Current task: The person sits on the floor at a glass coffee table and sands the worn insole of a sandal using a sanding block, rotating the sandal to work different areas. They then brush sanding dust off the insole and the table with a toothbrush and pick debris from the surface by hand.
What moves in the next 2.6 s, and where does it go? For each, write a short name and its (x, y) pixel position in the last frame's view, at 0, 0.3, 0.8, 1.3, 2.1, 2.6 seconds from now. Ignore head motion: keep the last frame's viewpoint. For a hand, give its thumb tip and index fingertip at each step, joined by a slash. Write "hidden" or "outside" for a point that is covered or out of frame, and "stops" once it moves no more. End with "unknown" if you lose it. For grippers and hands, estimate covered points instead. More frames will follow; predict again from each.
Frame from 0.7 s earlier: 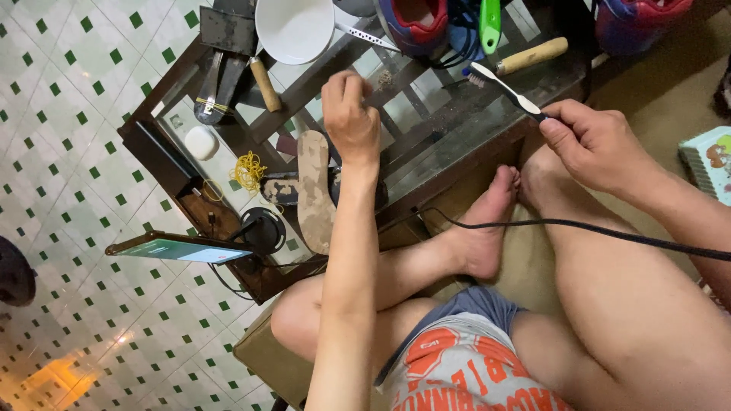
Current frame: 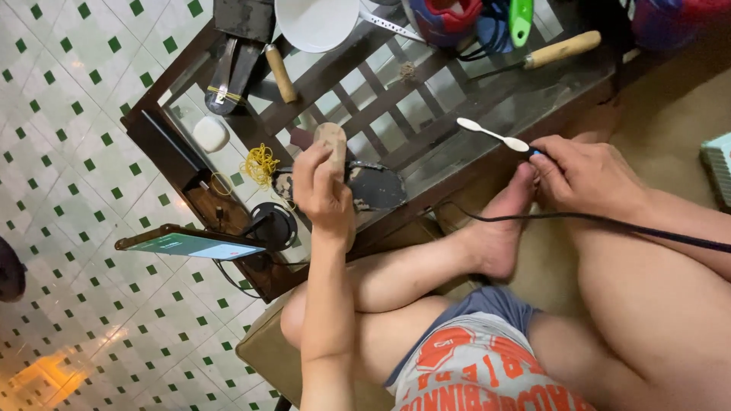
white toothbrush with dark blue handle: (512, 142) (490, 147) (456, 133) (446, 121) (441, 147) (451, 160)
worn beige insole: (330, 177) (338, 174) (356, 173) (389, 206) (394, 207) (395, 205)
left hand: (334, 174)/(336, 165) (363, 174)/(309, 149) (357, 168)/(337, 145) (375, 181)/(377, 153) (382, 189)/(382, 153) (381, 184)/(382, 150)
right hand: (541, 163)/(535, 149) (524, 162)/(516, 146) (489, 145)/(479, 131) (482, 138)/(473, 126) (480, 156)/(465, 142) (497, 160)/(479, 142)

